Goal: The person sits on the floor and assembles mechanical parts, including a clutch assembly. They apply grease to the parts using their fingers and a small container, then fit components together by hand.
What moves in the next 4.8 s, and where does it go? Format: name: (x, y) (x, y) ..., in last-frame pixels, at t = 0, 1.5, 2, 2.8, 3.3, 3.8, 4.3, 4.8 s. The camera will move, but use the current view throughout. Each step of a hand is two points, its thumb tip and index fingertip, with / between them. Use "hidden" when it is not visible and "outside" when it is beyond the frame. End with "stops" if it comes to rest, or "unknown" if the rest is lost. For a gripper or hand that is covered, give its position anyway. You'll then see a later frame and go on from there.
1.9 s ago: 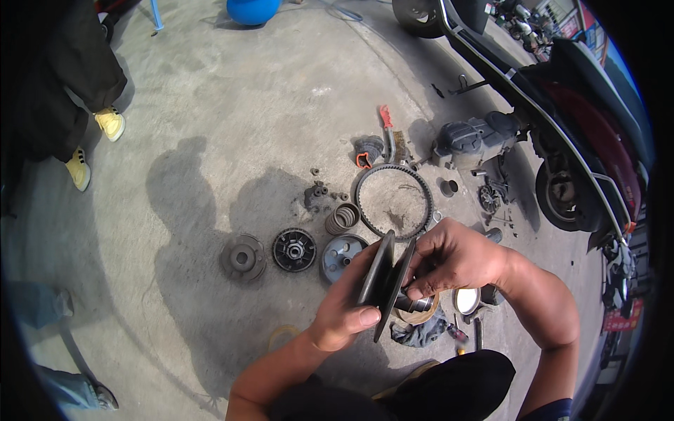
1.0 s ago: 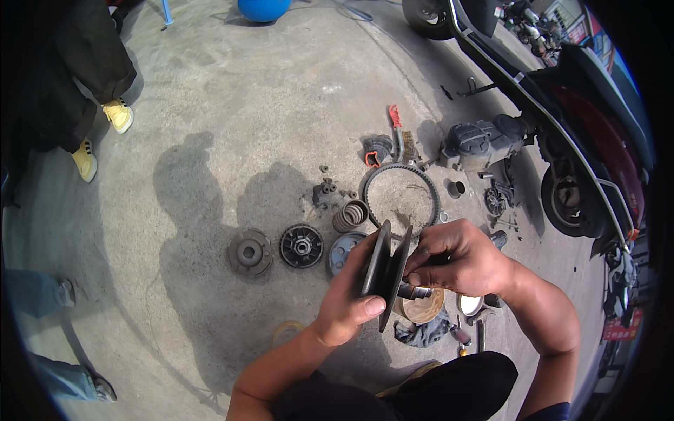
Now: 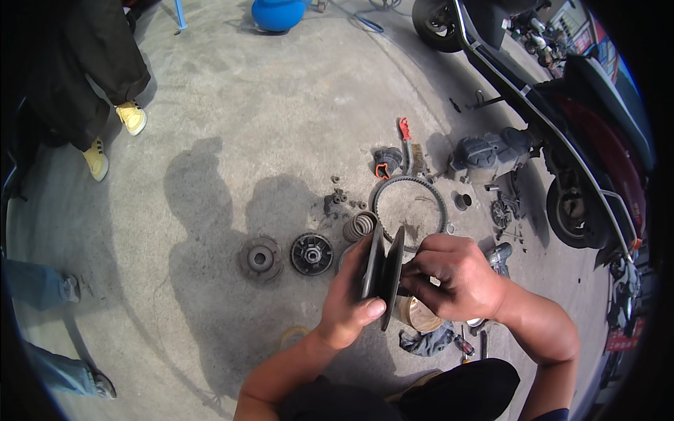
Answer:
steel clutch pulley assembly: (385, 276) (373, 277) (369, 275) (369, 281) (286, 277) (292, 282) (306, 287) (320, 271)
small metal guide pin: hidden hidden hidden hidden hidden (413, 269) (413, 271) (438, 254)
left hand: (383, 305)/(374, 234) (373, 319)/(362, 235) (365, 312)/(355, 234) (314, 259)/(372, 249) (229, 282)/(271, 244) (232, 282)/(273, 246) (248, 281)/(292, 258) (257, 269)/(314, 233)
right hand: (415, 285)/(419, 278) (393, 280)/(389, 254) (388, 280)/(387, 253) (394, 303)/(384, 276) (423, 231)/(428, 235) (439, 261)/(437, 253) (412, 278)/(414, 273) (436, 259)/(433, 254)

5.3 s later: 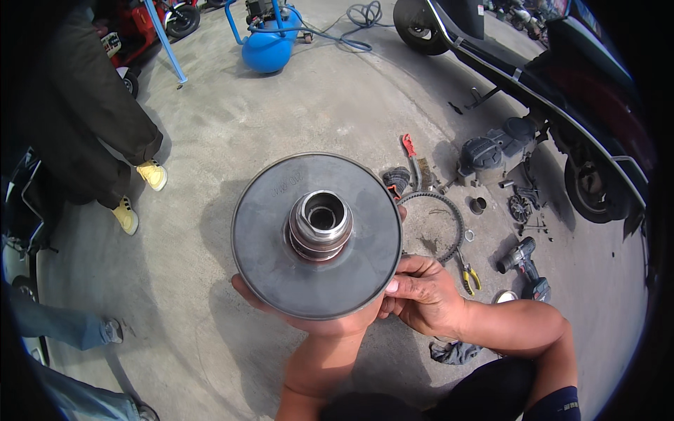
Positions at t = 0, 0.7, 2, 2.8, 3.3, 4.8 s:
steel clutch pulley assembly: (317, 235) (205, 256) (207, 280) (207, 285) (223, 281) hidden
small metal guide pin: (417, 279) (304, 311) (281, 328) (300, 320) (314, 314) (321, 314)
left hand: (233, 270)/(294, 185) (167, 302)/(173, 220) (173, 341)/(166, 262) (171, 346)/(163, 263) (179, 328)/(181, 253) unknown
right hand: (387, 282)/(373, 271) (310, 315)/(306, 299) (297, 329)/(290, 321) (308, 324)/(307, 324) (328, 309)/(316, 307) (340, 315)/(337, 305)

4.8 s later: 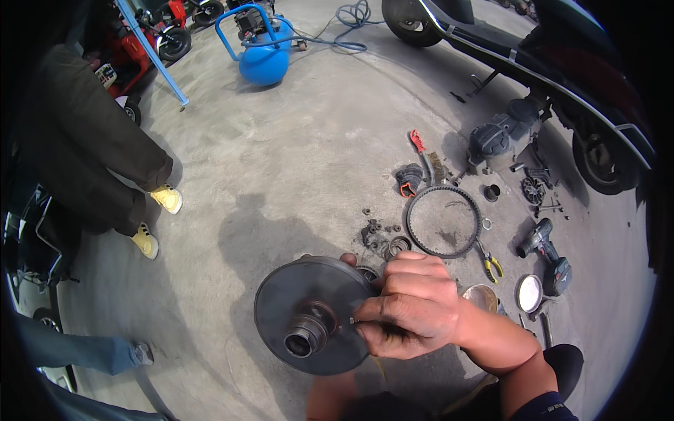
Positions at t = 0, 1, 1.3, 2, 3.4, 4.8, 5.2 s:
right hand: (369, 319)/(366, 310) (384, 343)/(378, 329) (379, 349)/(377, 335) (377, 336)/(378, 319) (359, 314)/(368, 311) (411, 223)/(421, 243) (390, 276)/(388, 263)

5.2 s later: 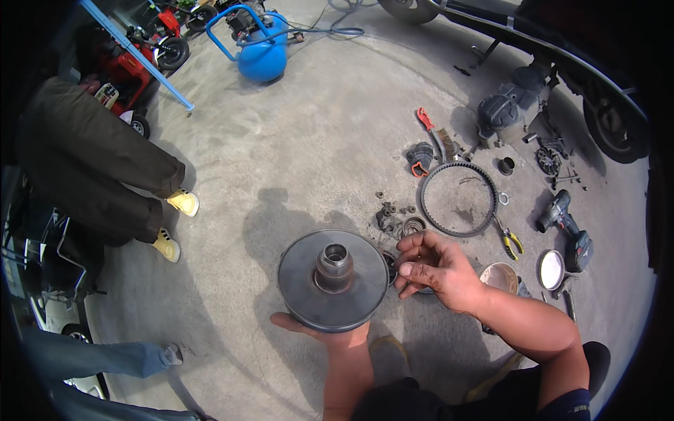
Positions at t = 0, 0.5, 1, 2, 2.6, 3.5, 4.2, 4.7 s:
steel clutch pulley assembly: (333, 280) (347, 278) (362, 277) (380, 277) (394, 272) (405, 278) (417, 272) (394, 277)
small metal guide pin: hidden hidden hidden hidden hidden hidden (552, 280) (439, 299)
left hand: (271, 321)/(297, 251) (272, 320)/(288, 248) (301, 290)/(340, 247) (332, 281)/(379, 238) (361, 271)/(391, 232) (363, 272)/(410, 236) (354, 274)/(418, 225) (314, 312)/(363, 253)
right hand: (400, 260)/(400, 246) (384, 260)/(380, 270) (392, 255)/(395, 277) (477, 266)/(472, 261) (532, 318)/(531, 314) (507, 330)/(507, 326) (558, 280)/(557, 273) (444, 307)/(455, 295)

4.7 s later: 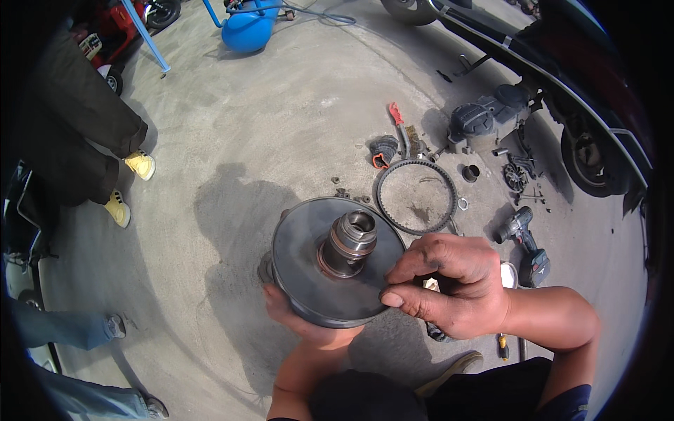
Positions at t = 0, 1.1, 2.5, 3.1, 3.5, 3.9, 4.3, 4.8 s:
steel clutch pulley assembly: (339, 261) (311, 269) (320, 264) (338, 265) (361, 260) (369, 256) (337, 262) (341, 262)
small metal guide pin: (385, 289) (347, 276) (348, 265) (343, 266) (370, 258) (382, 254) (340, 261) (341, 263)
left hand: (250, 289)/(309, 232) (246, 305)/(269, 215) (238, 290)/(290, 219) (263, 264)/(319, 224) (290, 258)/(334, 227) (303, 262)/(351, 221) (272, 264)/(313, 225) (281, 261)/(316, 226)
right hand: (390, 299)/(404, 287) (354, 282)/(370, 272) (364, 276)/(369, 209) (474, 201)/(465, 193) (482, 222)/(460, 228) (448, 213)/(373, 238) (476, 259)/(473, 246) (466, 325)/(456, 294)

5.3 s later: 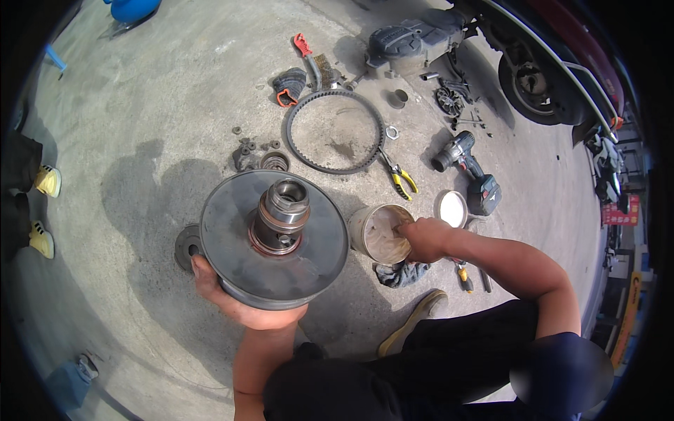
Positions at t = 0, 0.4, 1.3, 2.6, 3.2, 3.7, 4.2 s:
steel clutch pulley assembly: (274, 238) (275, 240) (328, 241) (351, 246) stops
left hand: (182, 263)/(233, 195) (186, 262)/(228, 200) (250, 217)/(319, 195) (286, 207)/(346, 205) (286, 206)/(348, 204) (286, 205)/(350, 204) (294, 206)/(350, 205)
right hand: (411, 261)/(406, 239) (410, 263)/(398, 245) (416, 256)/(361, 249) (428, 248)/(389, 236) (430, 246)/(379, 239) (423, 265)/(381, 255) (411, 274)/(369, 249)

